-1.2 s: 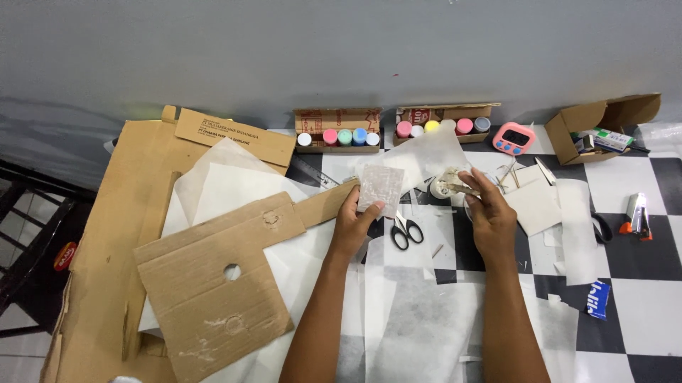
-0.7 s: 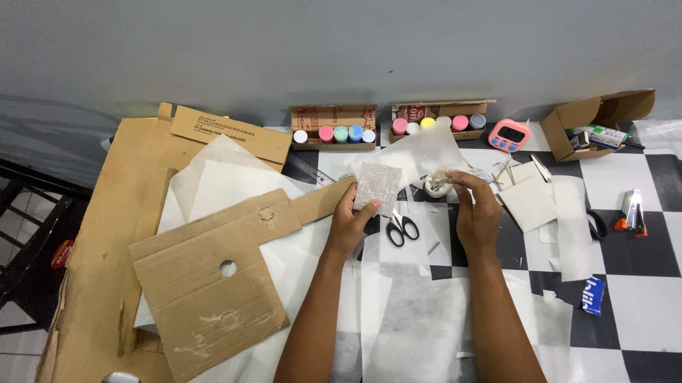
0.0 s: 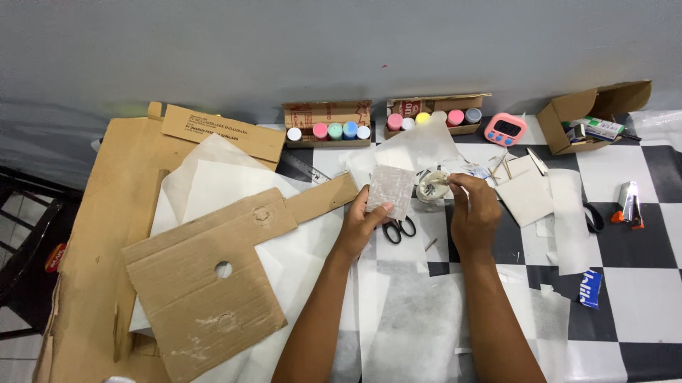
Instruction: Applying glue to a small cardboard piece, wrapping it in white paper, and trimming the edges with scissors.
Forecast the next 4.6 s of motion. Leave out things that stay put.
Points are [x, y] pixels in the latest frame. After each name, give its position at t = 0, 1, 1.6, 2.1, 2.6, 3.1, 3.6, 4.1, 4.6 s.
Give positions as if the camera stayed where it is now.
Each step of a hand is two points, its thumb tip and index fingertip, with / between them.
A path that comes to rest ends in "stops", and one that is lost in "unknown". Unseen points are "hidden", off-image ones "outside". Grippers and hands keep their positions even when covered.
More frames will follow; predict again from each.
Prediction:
small cardboard square with white paper on one side: [390, 191] [392, 192] [401, 188] [400, 187] [398, 187] [392, 183] [385, 187] [343, 195] [331, 196]
wooden glue applicator stick: [445, 182] [444, 182] [440, 181] [442, 180] [454, 181] [475, 174] [467, 174] [447, 186] [452, 183]
left hand: [392, 203]/[389, 193] [386, 203]/[385, 195] [402, 199]/[401, 182] [400, 201]/[398, 183] [397, 199]/[396, 182] [394, 198]/[391, 178] [389, 197]/[377, 183] [323, 193]/[358, 196] [304, 197]/[337, 168]
right hand: [455, 182]/[452, 180] [452, 180]/[448, 177] [440, 179]/[437, 178] [452, 179]/[448, 179] [475, 181]/[471, 176] [505, 173]/[500, 168] [491, 174]/[492, 170] [458, 179]/[459, 168] [429, 209]/[427, 209]

